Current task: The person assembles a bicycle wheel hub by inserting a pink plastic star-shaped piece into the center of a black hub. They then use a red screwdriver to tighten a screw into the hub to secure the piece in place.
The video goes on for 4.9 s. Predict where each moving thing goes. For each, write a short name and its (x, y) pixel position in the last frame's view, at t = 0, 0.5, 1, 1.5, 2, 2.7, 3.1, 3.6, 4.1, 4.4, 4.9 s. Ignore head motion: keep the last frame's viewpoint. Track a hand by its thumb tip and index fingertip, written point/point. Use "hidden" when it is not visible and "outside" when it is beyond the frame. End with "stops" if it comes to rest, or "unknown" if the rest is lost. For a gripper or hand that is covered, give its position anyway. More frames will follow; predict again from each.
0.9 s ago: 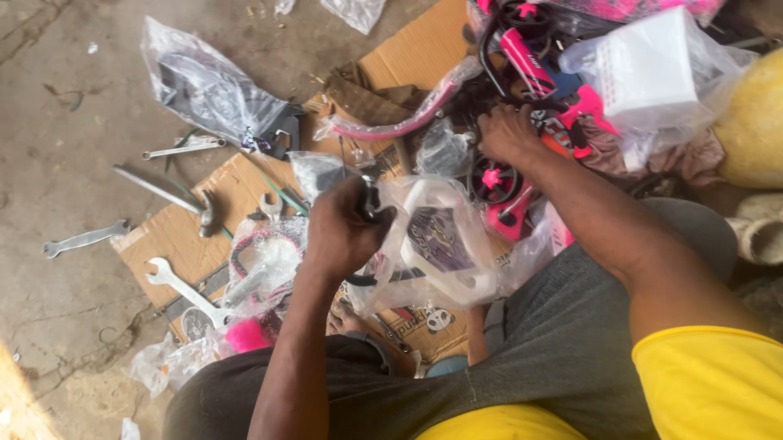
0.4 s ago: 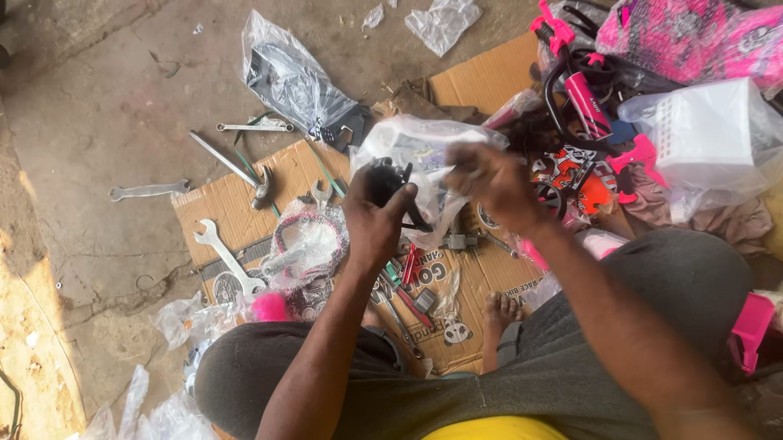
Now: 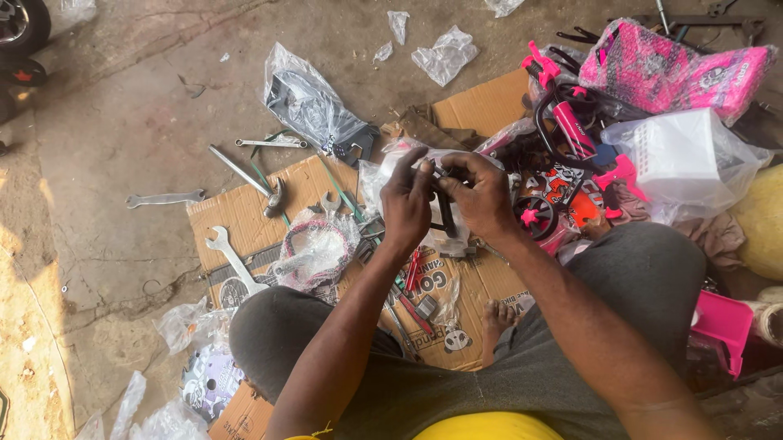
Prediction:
white plastic-wrapped backrest with black bracket: (434, 202) (432, 198) (427, 192) (430, 184) (437, 189) (436, 191) (436, 189) (436, 189) (442, 187) (437, 186) (437, 192)
small silver bolt: (438, 174) (448, 172) (445, 165) hidden hidden hidden hidden hidden hidden hidden (466, 167)
left hand: (426, 169)/(426, 161) (427, 159)/(431, 177) (420, 149)/(426, 170) (422, 145)/(431, 165) (428, 145)/(438, 163) (427, 143)/(438, 165) (428, 142)/(439, 165) (434, 142)/(440, 155) (440, 147)/(444, 151) (435, 142)/(442, 152) (420, 144)/(429, 155)
right hand: (440, 183)/(441, 164) (451, 179)/(450, 167) (455, 175)/(449, 158) (449, 164)/(454, 147) (453, 164)/(446, 155) (450, 163)/(450, 159) (453, 156)/(462, 144) (465, 147)/(467, 141) (466, 145)/(468, 138) (468, 142)/(470, 135) (478, 143)/(472, 141)

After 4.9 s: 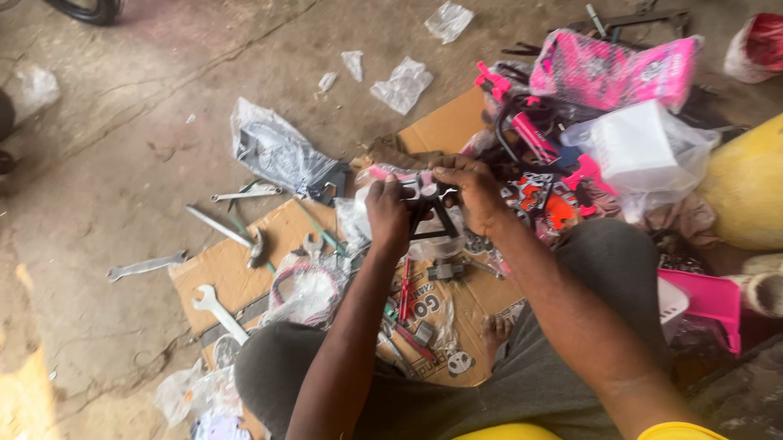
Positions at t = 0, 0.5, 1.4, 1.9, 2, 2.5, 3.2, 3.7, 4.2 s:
white plastic-wrapped backrest with black bracket: (414, 220) (411, 219) (396, 206) (277, 220) (271, 225) (199, 261) (299, 271) (300, 277) (282, 196)
small silver bolt: (438, 191) (450, 177) (471, 151) (432, 249) (427, 251) (402, 255) hidden hidden hidden
left hand: (389, 176)/(400, 185) (404, 181)/(412, 176) (363, 178)/(363, 189) (319, 176)/(308, 164) (326, 179)/(315, 169) (382, 181)/(375, 164) (480, 230)/(461, 186) (470, 230)/(457, 205) (448, 213)/(453, 196)
right hand: (444, 167)/(438, 166) (427, 181)/(421, 188) (472, 154)/(470, 157) (429, 249)/(428, 244) (426, 250)/(423, 245) (422, 146)/(414, 151) (460, 158)/(456, 190) (452, 164)/(446, 195) (589, 146)/(548, 121)

